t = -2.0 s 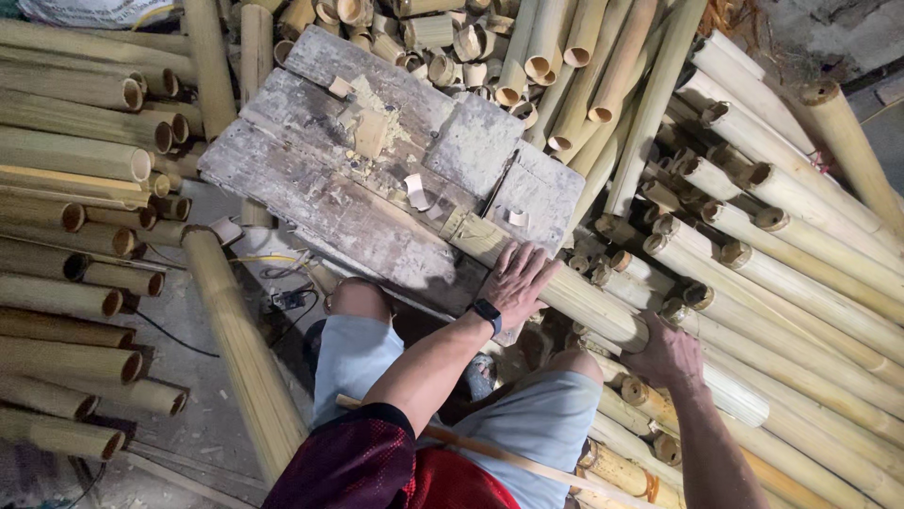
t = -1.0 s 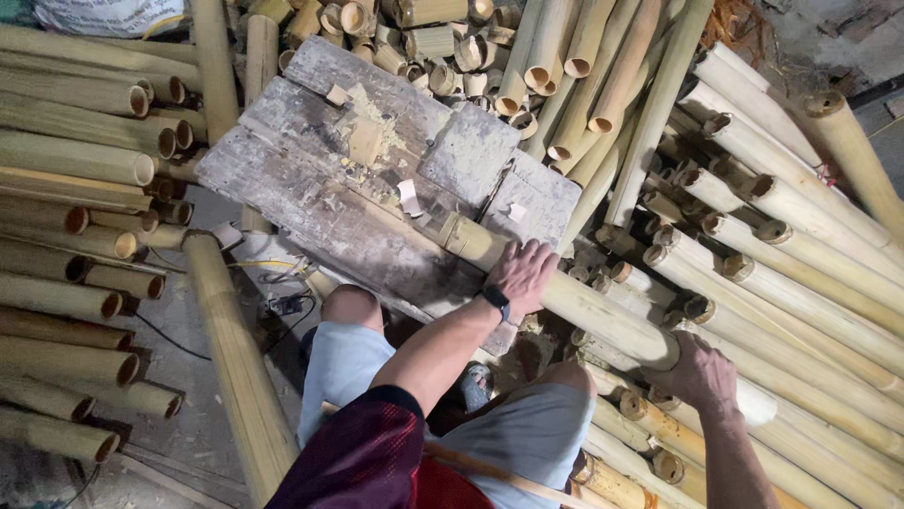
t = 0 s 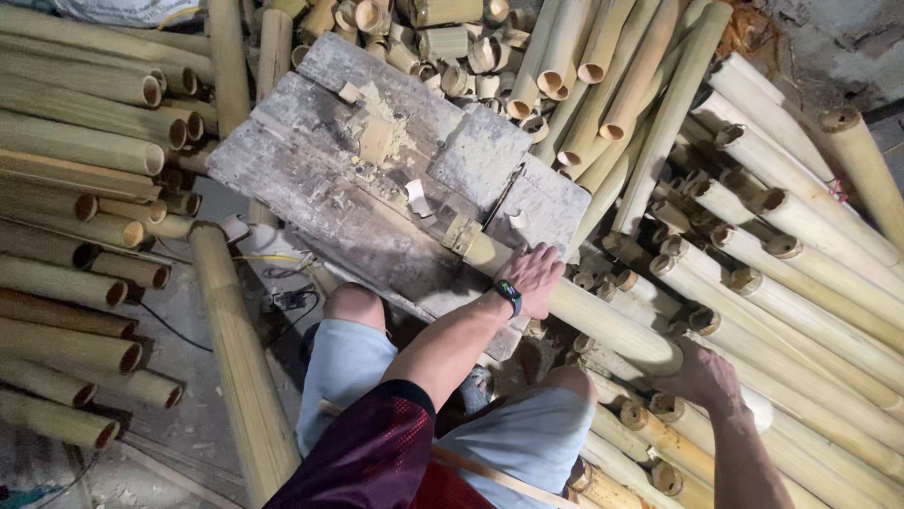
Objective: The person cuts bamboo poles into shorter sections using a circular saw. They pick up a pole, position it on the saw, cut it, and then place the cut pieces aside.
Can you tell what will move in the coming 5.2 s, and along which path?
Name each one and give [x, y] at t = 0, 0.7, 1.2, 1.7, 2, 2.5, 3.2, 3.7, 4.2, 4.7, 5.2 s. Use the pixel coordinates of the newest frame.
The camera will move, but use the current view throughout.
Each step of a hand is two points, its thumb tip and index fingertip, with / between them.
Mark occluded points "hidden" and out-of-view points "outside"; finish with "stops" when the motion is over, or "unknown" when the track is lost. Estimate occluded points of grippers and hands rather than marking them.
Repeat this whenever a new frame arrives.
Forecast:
pale green bamboo pole: [607, 322] [576, 378] [549, 365] [454, 297] [389, 295] [227, 81] hidden hidden hidden hidden [255, 31]
thick yellowish bamboo pole: [244, 361] [244, 361] [244, 361] [244, 361] [244, 361] [244, 361] [247, 384] [82, 317] [365, 263] [488, 420] [512, 383]
thin pale bamboo measuring strip: hidden [482, 338] [487, 322] [445, 300] [407, 281] [464, 305] [475, 443] [474, 470] stops
thin bamboo measuring strip: hidden [394, 402] [394, 402] [394, 402] [394, 402] [394, 402] [394, 402] [349, 459] [437, 442] [531, 426] [494, 355]
left hand: [535, 306]/[553, 265] [436, 331]/[473, 249] [457, 317]/[429, 284] [481, 395]/[477, 351] [434, 336]/[435, 327] [245, 116]/[215, 123] [248, 339]/[257, 343] [155, 360]/[117, 317] [289, 284]/[285, 239] [419, 380]/[418, 350] [257, 292]/[245, 287]
right hand: [648, 384]/[665, 340] [618, 443]/[645, 414] [567, 439]/[596, 416] [504, 421]/[508, 385] [456, 362]/[453, 348] [489, 400]/[487, 391] [468, 402]/[471, 386] [421, 427]/[408, 407] [429, 440]/[420, 414] [468, 380]/[463, 350] [406, 358]/[404, 321]

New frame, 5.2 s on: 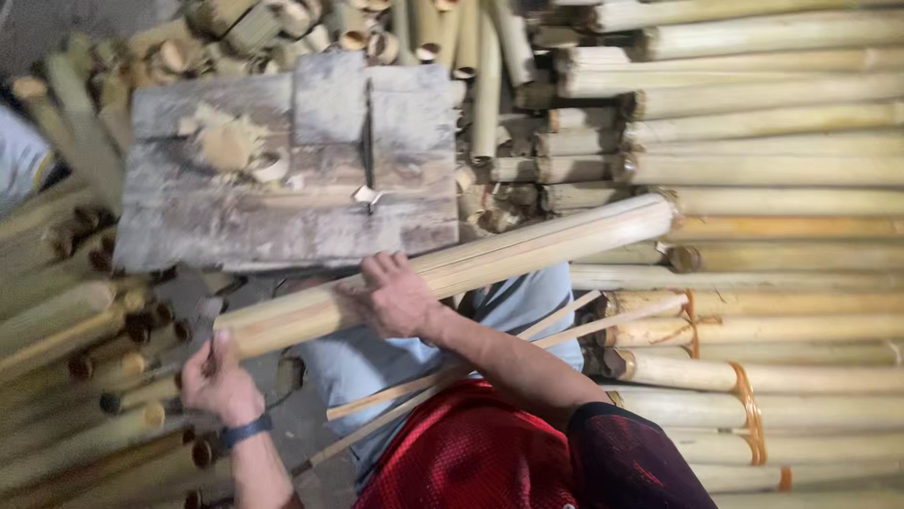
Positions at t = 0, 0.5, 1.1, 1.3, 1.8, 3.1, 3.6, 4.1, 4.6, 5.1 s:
thick yellowish bamboo pole: [445, 276] [447, 275] [637, 189] [722, 99] [493, 222] [547, 198] [549, 189] [552, 191] [554, 179] [557, 170]
thin bamboo measuring strip: [445, 269] [440, 272] [625, 199] [720, 138] [474, 217] [513, 175] [499, 175] [486, 171] hidden hidden
left hand: [224, 342]/[213, 345] [213, 346]/[209, 353] [300, 280]/[293, 277] [382, 248]/[373, 228] [406, 190]/[406, 159] [476, 227]/[463, 177] [475, 220]/[464, 169] [468, 224]/[455, 174] [467, 215]/[457, 170] [464, 206]/[456, 160]
right hand: [358, 314]/[335, 286] [392, 344]/[403, 340] [621, 196]/[608, 196] [725, 106]/[782, 66] [569, 255]/[543, 213] [578, 232]/[573, 174] [580, 228]/[572, 171] [587, 227]/[590, 163] [586, 221]/[597, 160] [587, 214]/[593, 159]

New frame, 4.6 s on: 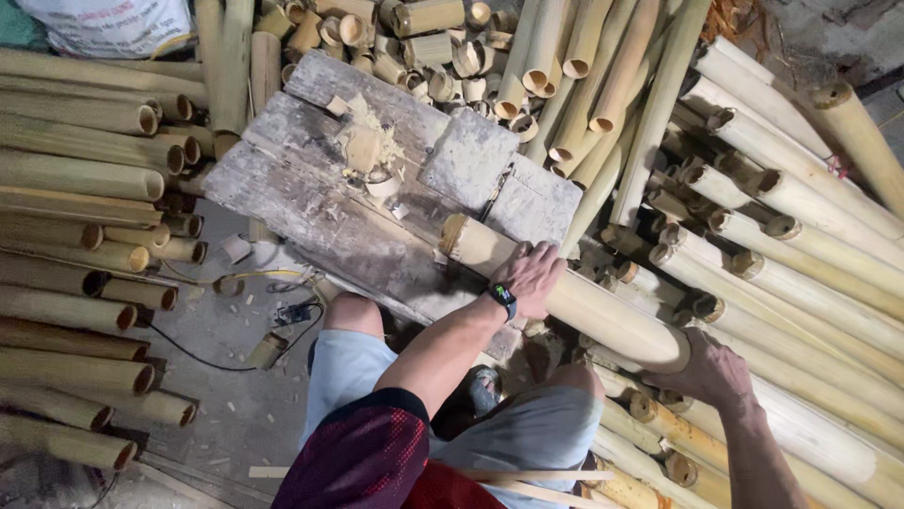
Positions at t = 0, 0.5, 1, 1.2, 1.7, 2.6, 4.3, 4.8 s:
thick yellowish bamboo pole: [657, 344] [663, 338] [652, 340] [664, 347] [467, 280] outside hidden hidden
long bamboo pole with a middle node: hidden hidden hidden hidden hidden hidden outside [897, 488]
thin bamboo measuring strip: hidden hidden hidden hidden [462, 220] [402, 273] [681, 394] [682, 391]
left hand: [540, 308]/[555, 266] [539, 297]/[558, 255] [543, 319]/[563, 262] [546, 307]/[564, 262] [545, 389]/[518, 335] [101, 186]/[24, 204] [457, 440]/[455, 419] unknown
right hand: [646, 381]/[681, 332] [650, 375]/[677, 328] [649, 374]/[672, 328] [646, 377]/[667, 329] [527, 329]/[543, 305] [452, 379]/[460, 376] [677, 375]/[683, 372] [669, 356]/[687, 337]

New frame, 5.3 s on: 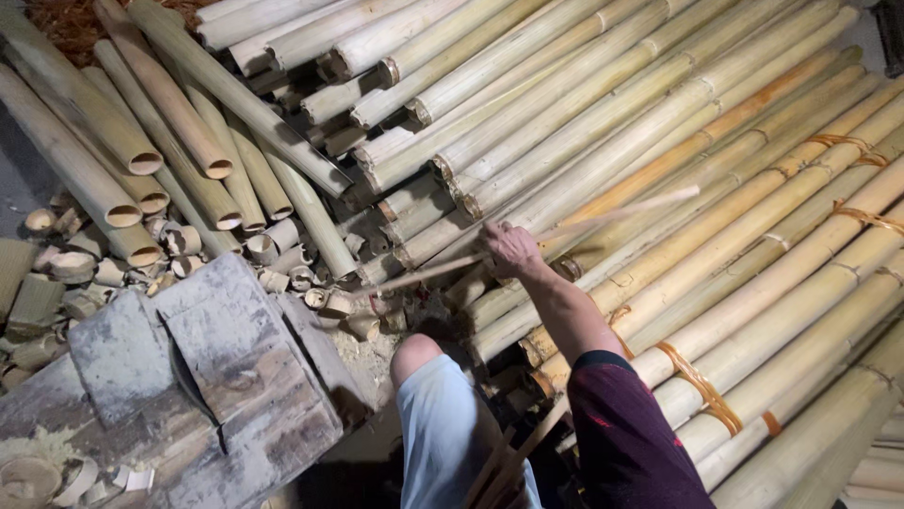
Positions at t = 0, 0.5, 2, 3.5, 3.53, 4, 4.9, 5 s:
long bamboo pole with a middle node: [671, 134] [596, 233] [384, 445] [380, 408] [380, 406] [376, 401] [466, 311] [482, 301]
thin tan bamboo measuring strip: hidden hidden outside [347, 412] [341, 419] [335, 412] [380, 346] [389, 334]
thin bamboo measuring strip: [530, 240] [395, 405] outside stops
right hand: [498, 267]/[491, 238] [416, 407]/[396, 382] outside [359, 421]/[332, 424] [353, 424]/[324, 425] [354, 444]/[314, 413] [487, 340]/[459, 293] [498, 332]/[470, 281]

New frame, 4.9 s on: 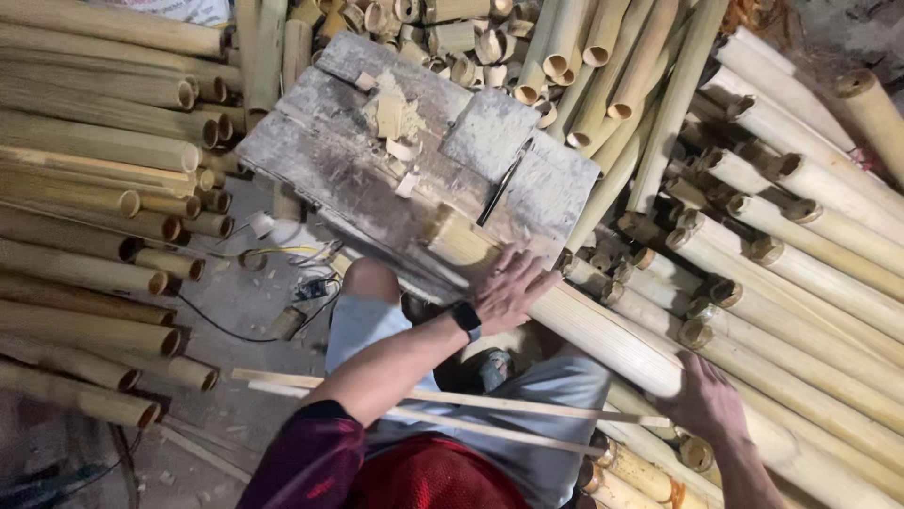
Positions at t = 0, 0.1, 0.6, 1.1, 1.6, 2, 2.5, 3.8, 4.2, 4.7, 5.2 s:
long bamboo pole with a middle node: [664, 368] [678, 376] [690, 343] [684, 328] [688, 325] [691, 324] [696, 324] [639, 428] [637, 426] [660, 398] [583, 366]
thin pale bamboo measuring strip: [424, 418] [424, 418] [424, 418] [424, 418] [424, 418] [424, 418] [424, 418] [424, 418] [424, 418] [447, 406] [428, 432]
thin tan bamboo measuring strip: [600, 308] [614, 312] [619, 279] [611, 268] hidden hidden hidden [502, 327] [504, 330] [548, 281] [509, 284]
thin bamboo measuring strip: [452, 399] [452, 399] [452, 399] [452, 399] [452, 399] [452, 399] [452, 399] hidden hidden [475, 407] [440, 427]
left hand: [529, 310]/[559, 271] [542, 306]/[567, 265] [557, 285]/[577, 245] [562, 292]/[581, 247] [552, 282]/[572, 229] [549, 270]/[567, 235] [555, 281]/[569, 228] [400, 101]/[395, 92] [393, 170]/[386, 144] [377, 380]/[387, 379] [379, 294]/[350, 268]
right hand: [650, 398]/[679, 355] [664, 405]/[695, 360] [702, 389]/[714, 338] [698, 377]/[720, 337] [705, 373]/[732, 329] [704, 367]/[726, 332] [704, 362]/[713, 332] [630, 444]/[649, 391] [627, 443]/[644, 395] [637, 416]/[672, 372] [555, 382]/[588, 335]

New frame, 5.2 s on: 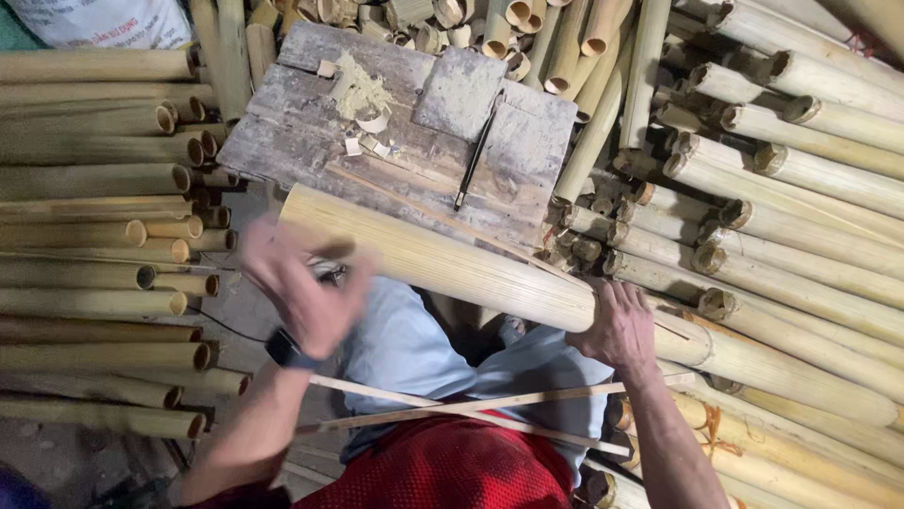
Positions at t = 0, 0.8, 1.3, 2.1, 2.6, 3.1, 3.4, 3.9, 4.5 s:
long bamboo pole with a middle node: [593, 311] [584, 308] [564, 303] [575, 276] [550, 240] [488, 194] [482, 191] [479, 192] [498, 185]
thin tan bamboo measuring strip: [508, 249] [578, 375] [501, 427] [461, 397] stops
left hand: [370, 274]/[337, 254] [279, 217]/[261, 216] [254, 216]/[234, 205] unknown
right hand: [568, 333]/[592, 280] [532, 374]/[536, 349] [506, 427]/[504, 410] [661, 302]/[667, 278] [570, 277]/[585, 211] [610, 258]/[625, 206] [609, 251]/[627, 197] [604, 250]/[621, 198] [611, 251]/[632, 208]

